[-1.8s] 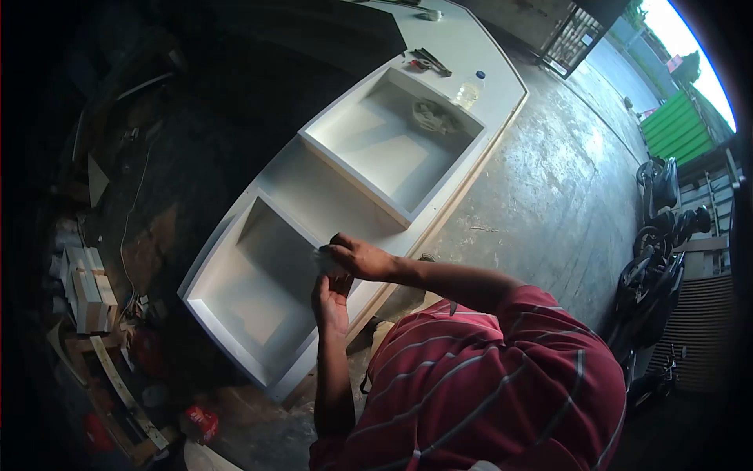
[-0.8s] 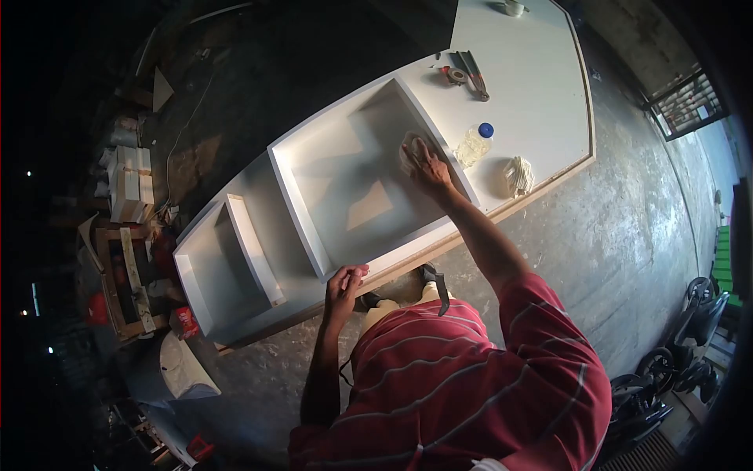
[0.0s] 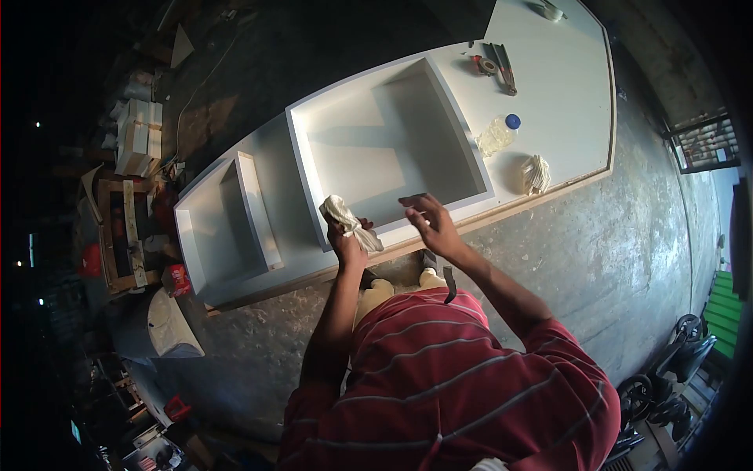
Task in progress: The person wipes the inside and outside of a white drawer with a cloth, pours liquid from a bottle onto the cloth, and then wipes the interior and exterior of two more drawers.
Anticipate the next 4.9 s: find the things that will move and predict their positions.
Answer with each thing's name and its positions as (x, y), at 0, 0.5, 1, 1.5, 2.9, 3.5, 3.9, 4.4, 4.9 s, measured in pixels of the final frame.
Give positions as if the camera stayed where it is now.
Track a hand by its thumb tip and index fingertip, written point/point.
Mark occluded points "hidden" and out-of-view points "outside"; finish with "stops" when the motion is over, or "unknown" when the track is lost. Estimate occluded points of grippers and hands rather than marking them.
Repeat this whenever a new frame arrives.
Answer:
white wiping cloth: (348, 223) (330, 223) (266, 279) (213, 290) (215, 240) stops
clear plastic bottle with blue cap: (498, 134) (498, 134) (501, 120) (289, 232) (237, 254) (242, 257) (240, 258) (226, 236) (281, 192)
left hand: (337, 211)/(350, 208) (309, 207)/(321, 193) (249, 274)/(253, 261) (210, 286)/(207, 280) (232, 253)/(213, 231) (230, 243)/(222, 237) (229, 241)/(225, 237) (225, 246)/(220, 242) (187, 278)/(184, 275)
right hand: (409, 208)/(402, 200) (489, 146)/(527, 126) (486, 113)/(509, 100) (280, 231)/(290, 204) (229, 259)/(236, 235) (233, 262)/(241, 240) (231, 263)/(240, 241) (223, 235)/(230, 216) (276, 195)/(288, 179)

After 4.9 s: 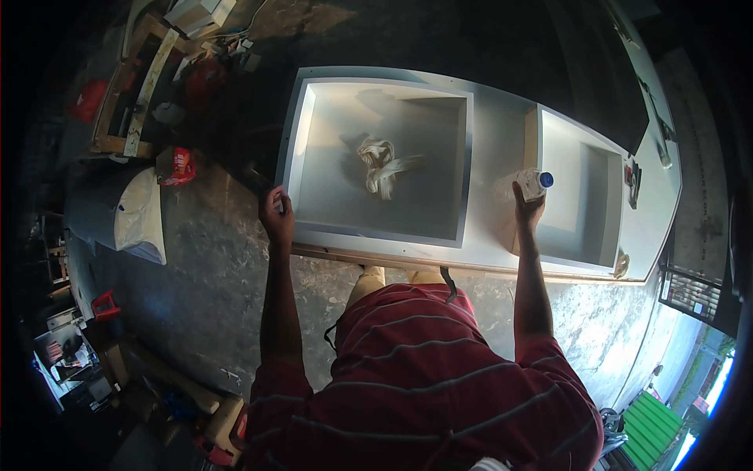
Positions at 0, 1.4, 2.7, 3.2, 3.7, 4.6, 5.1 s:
white wiping cloth: (381, 165) (356, 178) (333, 165) (321, 151) (435, 128) (318, 189) (363, 125)
right hand: (516, 181)/(533, 175) (357, 166)/(359, 154) (338, 174)/(325, 160) (323, 158)/(314, 150) (417, 119)/(420, 103) (329, 186)/(314, 183) (367, 141)/(358, 129)

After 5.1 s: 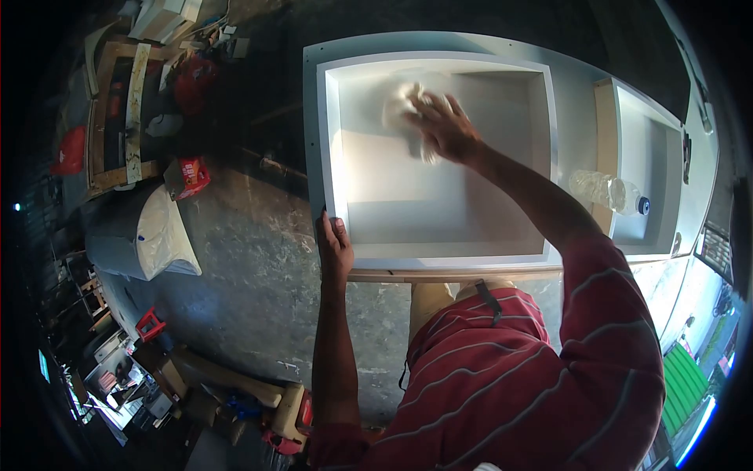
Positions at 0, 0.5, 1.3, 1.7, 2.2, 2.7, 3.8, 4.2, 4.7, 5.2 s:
white wiping cloth: (411, 112) (463, 101) (456, 110) (498, 102) (362, 158) (440, 192) (446, 121) (498, 109) (389, 90) (460, 215)
right hand: (423, 136)/(409, 121) (465, 125)/(461, 99) (457, 146)/(448, 125) (478, 125)/(481, 99) (368, 178)/(354, 161) (460, 199)/(441, 188) (455, 155)/(443, 133) (479, 136)/(486, 109) (402, 104)/(394, 82) (486, 239)/(462, 228)

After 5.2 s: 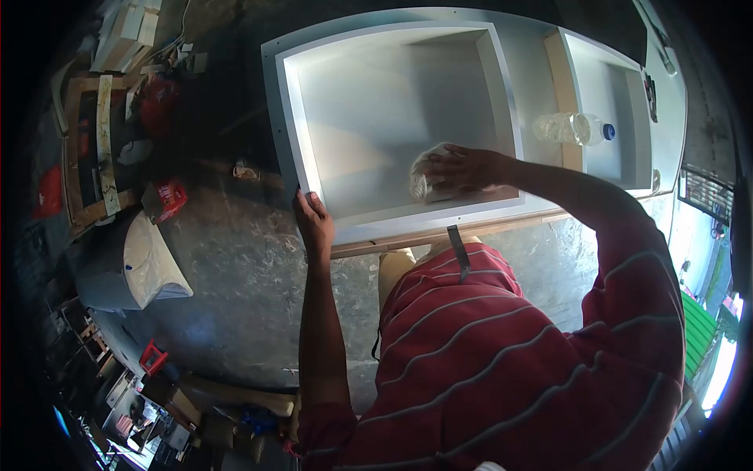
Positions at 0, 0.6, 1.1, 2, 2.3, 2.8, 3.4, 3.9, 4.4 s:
white wiping cloth: (431, 173) (338, 184) (361, 168) (389, 115) (380, 170) (315, 116) (345, 149) (326, 166) (296, 95)
right hand: (461, 192)/(434, 185) (349, 197)/(330, 191) (375, 171)/(361, 160) (396, 120)/(391, 95) (392, 176)/(376, 157) (315, 118)/(312, 102) (360, 149)/(341, 144) (336, 179)/(329, 165) (286, 95)/(296, 92)

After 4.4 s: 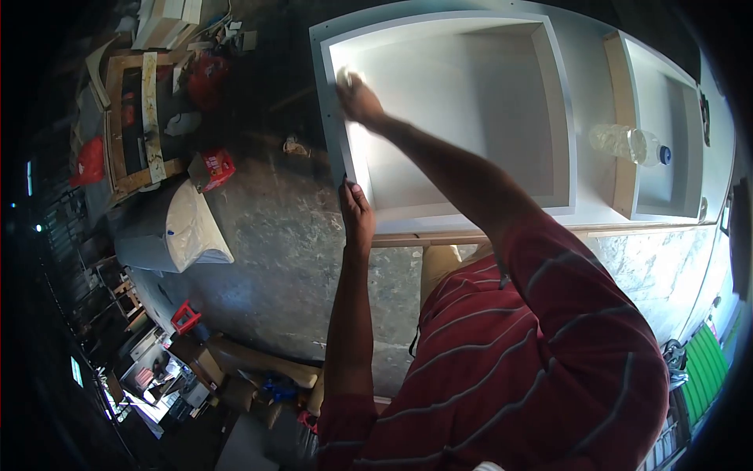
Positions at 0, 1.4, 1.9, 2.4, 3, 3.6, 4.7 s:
white wiping cloth: (346, 81) (344, 87) (374, 147) (332, 116) (327, 75) (330, 67) (340, 132)
right hand: (336, 80)/(346, 78) (328, 86)/(342, 81) (362, 141)/(374, 138) (340, 118)/(328, 105) (328, 68)/(336, 68) (329, 68)/(331, 57) (332, 120)/(333, 114)

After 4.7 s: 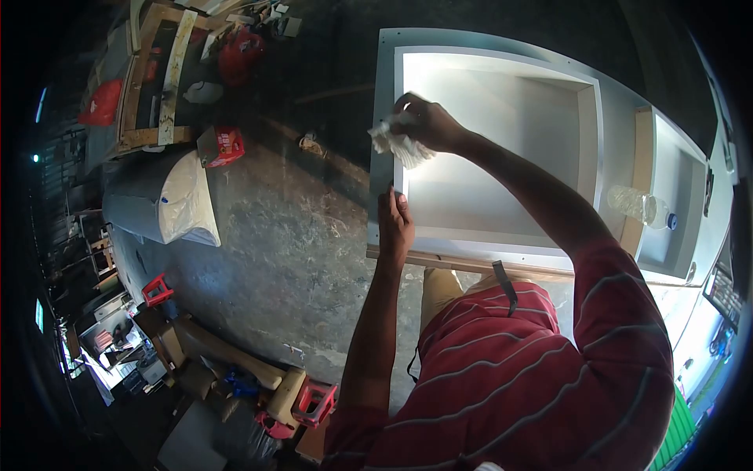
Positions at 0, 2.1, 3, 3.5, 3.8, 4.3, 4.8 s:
white wiping cloth: (400, 139) (394, 185) (395, 222) (407, 46) (560, 65) (440, 46) (617, 78)
left hand: (402, 193)/(392, 180) (402, 199)/(396, 185) (413, 222)/(403, 214) (407, 200)/(397, 193) (406, 201)/(396, 194) (401, 202)/(391, 197) (402, 201)/(388, 195)
right hand: (396, 125)/(398, 119) (397, 174)/(389, 169) (401, 216)/(395, 213) (407, 47)/(411, 44) (560, 63)/(555, 56) (439, 43)/(445, 43) (624, 74)/(625, 74)

